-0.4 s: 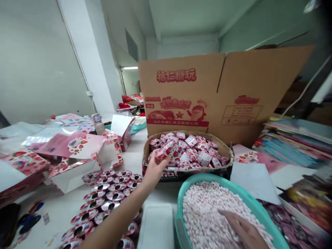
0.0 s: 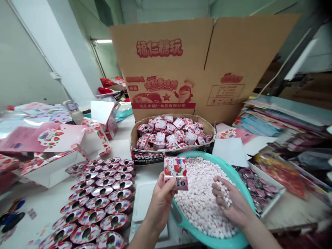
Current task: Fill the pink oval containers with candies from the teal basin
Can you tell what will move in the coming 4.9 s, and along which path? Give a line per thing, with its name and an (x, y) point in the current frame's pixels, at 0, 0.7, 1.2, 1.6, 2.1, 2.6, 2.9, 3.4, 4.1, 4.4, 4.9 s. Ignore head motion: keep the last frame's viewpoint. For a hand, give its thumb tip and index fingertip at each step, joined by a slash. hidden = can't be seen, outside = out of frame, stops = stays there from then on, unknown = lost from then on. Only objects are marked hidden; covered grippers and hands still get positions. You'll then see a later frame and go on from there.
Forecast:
pink oval container: (175, 173) (194, 187) (200, 191) (201, 192) (200, 191) (200, 191) (201, 192) (200, 191) (199, 188) (200, 186) (202, 188)
handful of pale pink candies: (224, 193) (228, 180) (211, 175) (211, 174) (209, 173) (207, 175) (208, 177) (205, 175) (202, 177) hidden hidden
left hand: (175, 177)/(174, 169) (199, 193)/(189, 182) (202, 200)/(201, 184) (205, 199)/(202, 185) (206, 199)/(202, 185) (205, 198)/(201, 184) (205, 200)/(201, 183) (207, 198)/(202, 183) (205, 195)/(199, 180) (205, 195)/(198, 181) (207, 197)/(200, 183)
right hand: (217, 179)/(217, 181) (222, 166)/(227, 171) (210, 160)/(211, 165) (209, 158)/(209, 165) (207, 158)/(210, 168) (206, 158)/(207, 170) (206, 158)/(207, 170) (206, 159)/(206, 170) (207, 161)/(206, 175) (207, 162)/(205, 178) (214, 169)/(206, 174)

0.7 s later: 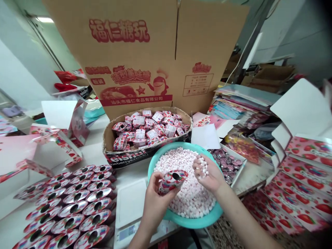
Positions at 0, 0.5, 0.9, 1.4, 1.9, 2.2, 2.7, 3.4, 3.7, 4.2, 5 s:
pink oval container: (172, 182) (179, 183) (180, 184) (180, 183) (180, 183) (181, 183) (179, 183) (178, 180) (178, 179) (181, 180) (174, 184)
handful of pale pink candies: (202, 167) (188, 166) (187, 165) (185, 165) (183, 167) (184, 169) (180, 168) (177, 171) hidden hidden hidden
left hand: (177, 186)/(167, 177) (181, 191)/(179, 176) (184, 190)/(181, 177) (185, 189)/(181, 177) (184, 189)/(180, 176) (184, 190)/(180, 175) (186, 189)/(181, 175) (183, 186)/(178, 173) (183, 186)/(176, 174) (185, 188)/(178, 176) (178, 191)/(169, 179)
right hand: (197, 155)/(201, 158) (185, 151)/(187, 157) (184, 150)/(185, 157) (182, 151)/(186, 160) (180, 151)/(183, 162) (181, 151)/(183, 162) (180, 152)/(181, 163) (180, 155)/(180, 169) (181, 156)/(180, 172) (188, 161)/(181, 166) (195, 174)/(187, 166)

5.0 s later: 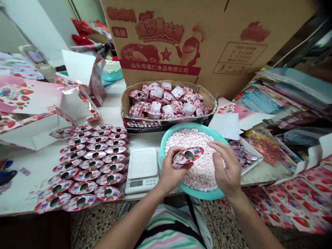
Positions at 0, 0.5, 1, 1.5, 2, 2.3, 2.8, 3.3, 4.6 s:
pink oval container: (188, 157) (174, 158) (179, 158) (191, 161) (189, 160) (187, 161) (187, 160) (182, 157) (187, 164)
handful of pale pink candies: hidden hidden (211, 152) (205, 145) (200, 146) (199, 145) (198, 145) hidden hidden
left hand: (191, 164)/(184, 152) (177, 164)/(170, 152) (183, 165)/(178, 152) (190, 168)/(192, 154) (189, 167)/(191, 153) (189, 167)/(190, 153) (189, 166)/(190, 153) (187, 164)/(180, 152) (191, 168)/(190, 155)
right hand: (214, 154)/(207, 144) (184, 168)/(188, 167) (207, 141)/(209, 146) (206, 132)/(206, 138) (201, 132)/(202, 139) (199, 130)/(201, 139) (199, 131)/(200, 144) (227, 128)/(231, 148) (206, 131)/(200, 144)

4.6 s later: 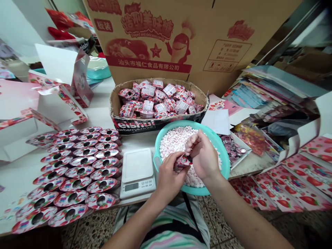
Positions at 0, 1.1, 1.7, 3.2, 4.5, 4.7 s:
pink oval container: (183, 163) (171, 170) (182, 164) (182, 158) (137, 160) (138, 159)
left hand: (187, 167)/(185, 154) (174, 181)/(165, 164) (182, 169)/(180, 156) (185, 161)/(184, 150) (143, 165)/(133, 153) (137, 166)/(125, 151)
right hand: (199, 128)/(195, 142) (183, 170)/(182, 168) (204, 132)/(207, 137) (192, 125)/(195, 136) (200, 162)/(199, 163) (200, 161)/(199, 163)

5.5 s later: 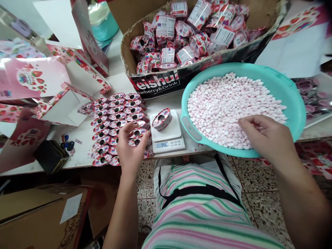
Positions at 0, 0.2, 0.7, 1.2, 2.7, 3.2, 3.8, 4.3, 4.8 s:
pink oval container: (162, 120) (162, 120) (158, 107) (206, 84) (219, 62) (203, 79) (219, 97) (221, 92) (210, 98)
left hand: (148, 133)/(135, 122) (160, 131)/(150, 117) (165, 113)/(157, 101) (195, 90)/(209, 73) (222, 71)/(221, 55) (208, 90)/(207, 68) (223, 106)/(221, 85) (212, 99)/(228, 75) (196, 105)/(216, 85)
right hand: (241, 123)/(242, 126) (242, 122)/(241, 125) (244, 119)/(239, 125) (254, 117)/(246, 124) (251, 114)/(241, 125) (250, 121)/(245, 129) (246, 127)/(243, 129) (252, 118)/(244, 127) (251, 119)/(244, 127)

